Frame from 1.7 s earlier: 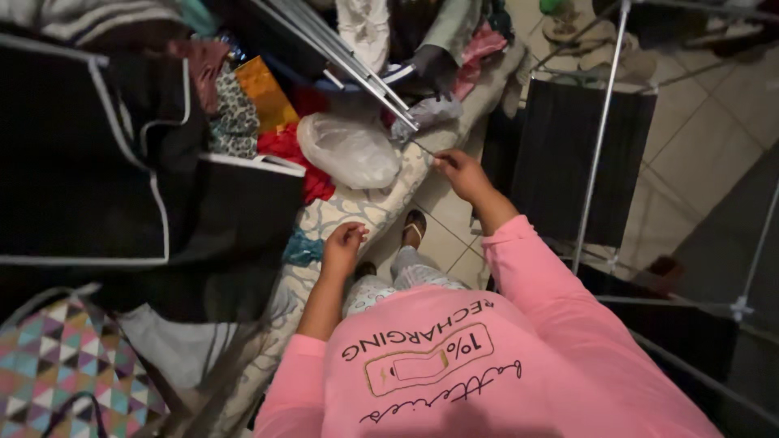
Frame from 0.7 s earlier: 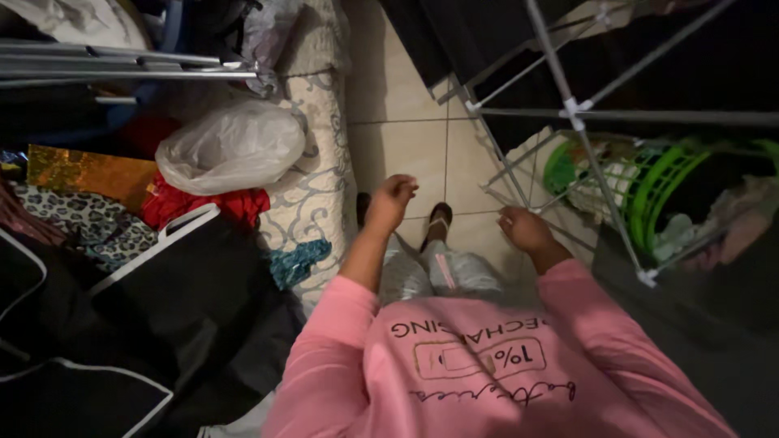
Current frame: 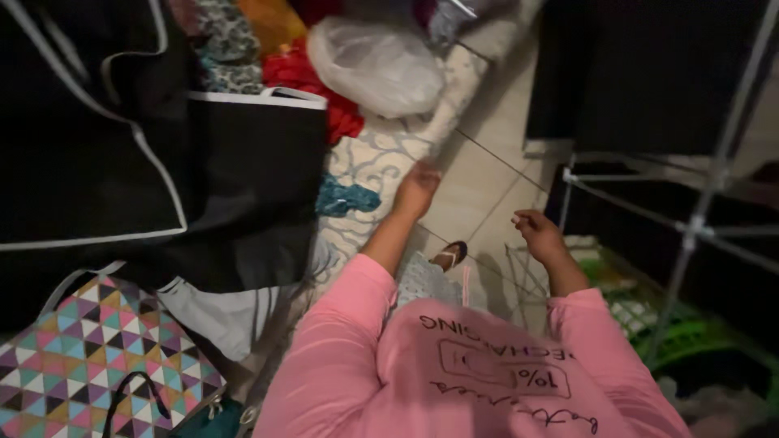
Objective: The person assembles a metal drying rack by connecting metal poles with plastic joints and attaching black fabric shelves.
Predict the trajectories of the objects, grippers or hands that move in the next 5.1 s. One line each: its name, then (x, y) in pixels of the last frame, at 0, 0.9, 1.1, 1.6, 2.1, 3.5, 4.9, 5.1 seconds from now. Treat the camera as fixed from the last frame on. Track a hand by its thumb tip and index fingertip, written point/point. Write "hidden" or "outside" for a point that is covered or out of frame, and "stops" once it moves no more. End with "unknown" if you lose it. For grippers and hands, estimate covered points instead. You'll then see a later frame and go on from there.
translucent white plastic bag: (375, 66) (385, 53) (383, 55) (403, 70) (416, 118) (396, 108) stops
white plastic corner connector: hidden hidden hidden (411, 97) (391, 143) (586, 211) hidden hidden
white plastic pole connector: (568, 176) (568, 176) (568, 176) (568, 176) (568, 176) (568, 176) (647, 197) (646, 198)
metal rack frame with black fabric shelves: (688, 170) (688, 170) (688, 170) (688, 170) (688, 170) (688, 170) (729, 232) (728, 232)
left hand: (438, 175)/(431, 165) (367, 99)/(369, 90) (375, 95)/(357, 84) (409, 100)/(403, 88) (396, 139)/(392, 129) (585, 213)/(593, 207) (635, 208)/(627, 201) (631, 212)/(625, 203)
right hand: (518, 218)/(517, 211) (399, 107)/(396, 93) (403, 108)/(405, 79) (421, 117)/(419, 84) (474, 164)/(474, 146) (621, 233)/(631, 223) (663, 189)/(651, 196) (669, 192)/(655, 199)

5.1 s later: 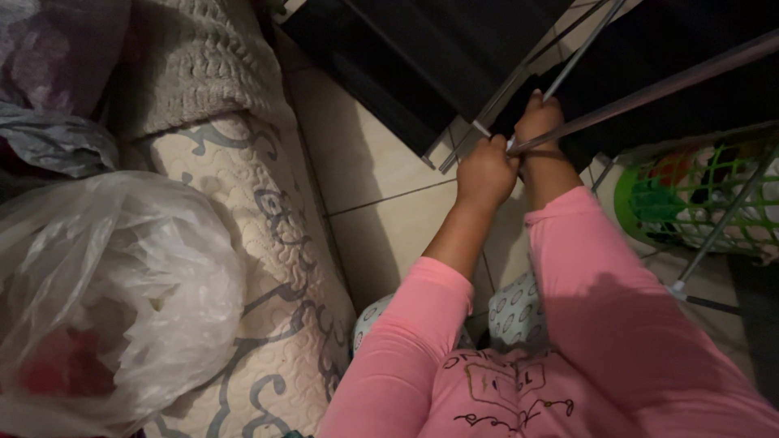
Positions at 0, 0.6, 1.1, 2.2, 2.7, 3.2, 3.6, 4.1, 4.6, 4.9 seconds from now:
white plastic pole connector: (511, 145) (500, 148) (507, 161) hidden hidden hidden hidden hidden hidden hidden
metal rack frame with black fabric shelves: (633, 73) (604, 81) (622, 85) (620, 99) (630, 103) (632, 101) (630, 103) (635, 107) (636, 107) (627, 100)
left hand: (516, 156)/(502, 150) (522, 161)/(512, 146) (524, 172)/(522, 144) (525, 165)/(522, 155) (529, 169)/(527, 157) (518, 159)/(515, 156) (538, 169)/(534, 157) (524, 161)/(520, 156) (529, 166)/(530, 150) (520, 155)/(518, 149)
right hand: (538, 90)/(533, 106) (546, 82)/(544, 92) (531, 144)/(535, 153) (541, 123)/(540, 157) (532, 128)/(538, 157) (544, 113)/(539, 149) (537, 126)/(543, 156) (546, 116)/(543, 151) (538, 124)/(539, 154) (538, 111)/(537, 142)

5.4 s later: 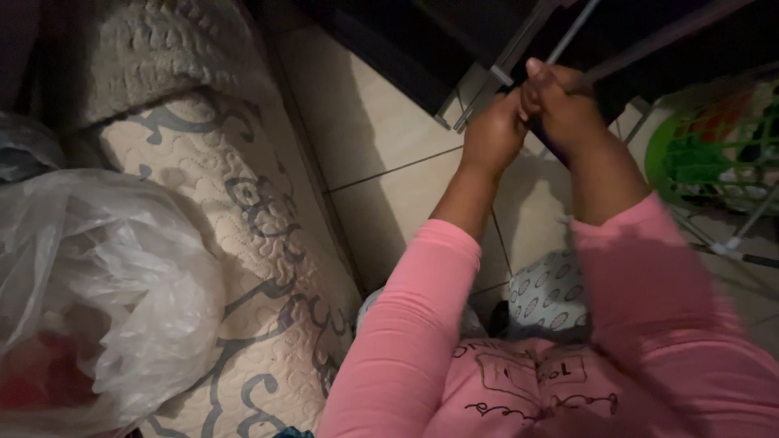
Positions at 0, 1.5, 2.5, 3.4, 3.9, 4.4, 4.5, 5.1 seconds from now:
white plastic pole connector: hidden hidden (268, 196) (146, 261) (137, 257) (179, 275) (235, 273) (519, 204)
short thin metal rod: hidden hidden hidden hidden hidden (238, 250) (333, 234) (502, 208)
metal rack frame with black fabric shelves: (645, 43) (616, 46) (740, 171) stops
left hand: (529, 116)/(525, 102) (499, 115)/(494, 106) (291, 189)/(278, 191) (138, 274)/(169, 238) (137, 257)/(157, 237) (182, 271)/(171, 248) (246, 259)/(229, 235) (543, 201)/(528, 196)
right hand: (533, 64)/(537, 100) (503, 65)/(512, 99) (431, 138)/(448, 129) unknown

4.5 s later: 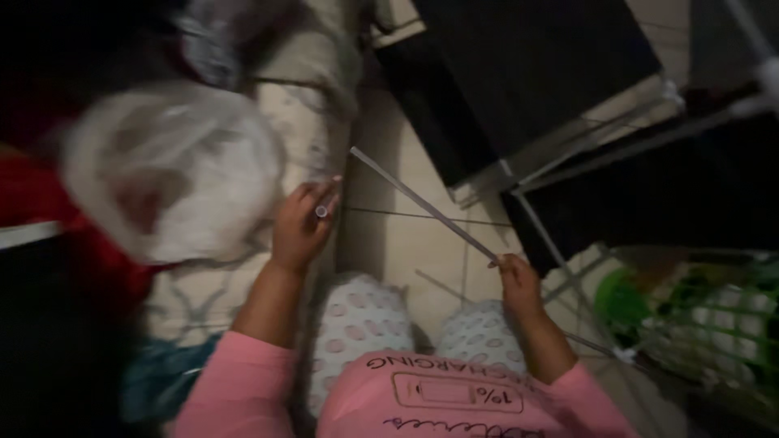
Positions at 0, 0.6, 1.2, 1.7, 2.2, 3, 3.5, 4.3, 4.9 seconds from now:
white plastic corner connector: hidden hidden (502, 274) (508, 293) (526, 287) (550, 284) (543, 291) hidden hidden
white plastic pole connector: (323, 209) (533, 265) (490, 247) (507, 267) (534, 260) (544, 263) (553, 270) (532, 269) (523, 263)
short thin metal rod: (426, 207) (557, 260) (477, 223) (524, 257) (545, 300) (528, 312) (543, 318) stops
left hand: (335, 204)/(336, 179) (552, 269)/(540, 263) (510, 249)/(504, 249) (520, 273)/(516, 274) (540, 251)/(531, 272) (533, 248)/(555, 268) (543, 250)/(559, 274) (539, 259)/(537, 275) (542, 258)/(533, 273)
right hand: (500, 257)/(492, 263) (552, 286)/(538, 296) (504, 259)/(495, 264) (528, 288)/(516, 286) (541, 319)/(539, 316) (548, 330)/(547, 328) (538, 322)/(545, 316) (538, 259)/(537, 241) (542, 272)/(540, 258)

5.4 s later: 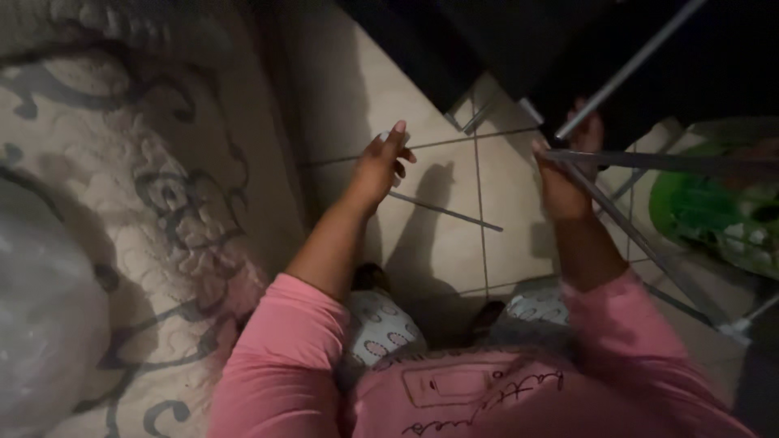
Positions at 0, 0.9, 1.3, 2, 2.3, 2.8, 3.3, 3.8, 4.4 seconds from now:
white plastic pole connector: (388, 136) (387, 135) (385, 142) (377, 150) (394, 130) (421, 116) (430, 127) (441, 136) (448, 140)
metal rack frame with black fabric shelves: (669, 97) outside outside outside outside outside stops
grey metal pole: (487, 109) (487, 109) (487, 109) (487, 109) (487, 109) (487, 109) (514, 67) (528, 59) (524, 67)
left hand: (401, 123)/(411, 143) (403, 124)/(412, 141) (400, 130)/(406, 145) (394, 139)/(397, 156) (413, 119)/(414, 137) (437, 110)/(433, 134) (442, 125)/(439, 142) (447, 143)/(437, 133) (443, 151)/(442, 135)
right hand: (528, 144)/(562, 105) (556, 123)/(538, 100) (651, 76)/(613, 50) outside outside (513, 123)/(509, 103) (460, 112)/(457, 120) (465, 105)/(461, 112) (461, 114)/(456, 121)

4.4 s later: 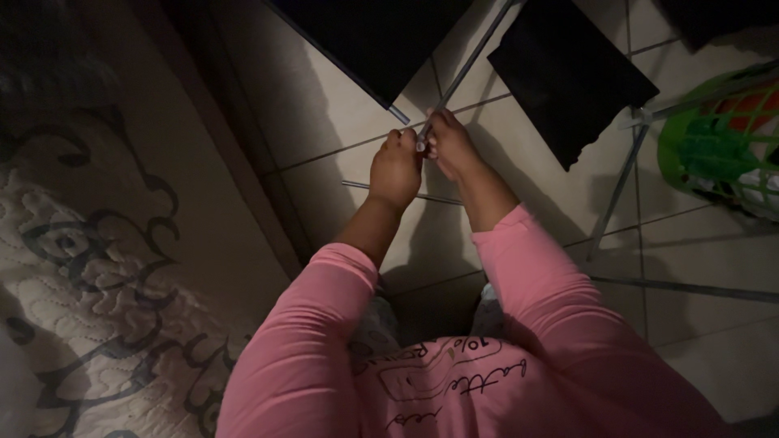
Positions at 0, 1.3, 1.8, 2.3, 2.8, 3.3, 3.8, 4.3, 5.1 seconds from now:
white plastic pole connector: (420, 144) (414, 138) (425, 135) (432, 128) (434, 124) stops
grey metal pole: (470, 61) (488, 70) (486, 78) (459, 79) (448, 75) (445, 80) (436, 83) (433, 90) (422, 100)
black fabric shelf on rods: (371, 34) (371, 34) (371, 34) (383, 41) (382, 40) (387, 40) (385, 40) (384, 41) (381, 50)
left hand: (417, 155)/(413, 141) (425, 145)/(399, 137) (395, 95)/(397, 112) (399, 85)/(403, 98) (402, 86)/(408, 101) (406, 88)/(412, 103) (406, 82)/(413, 95) stops
right hand: (432, 113)/(428, 121) (427, 117)/(425, 124) (438, 113)/(431, 116) (444, 107)/(436, 110) (448, 99)/(440, 102) (455, 93)/(447, 102) stops

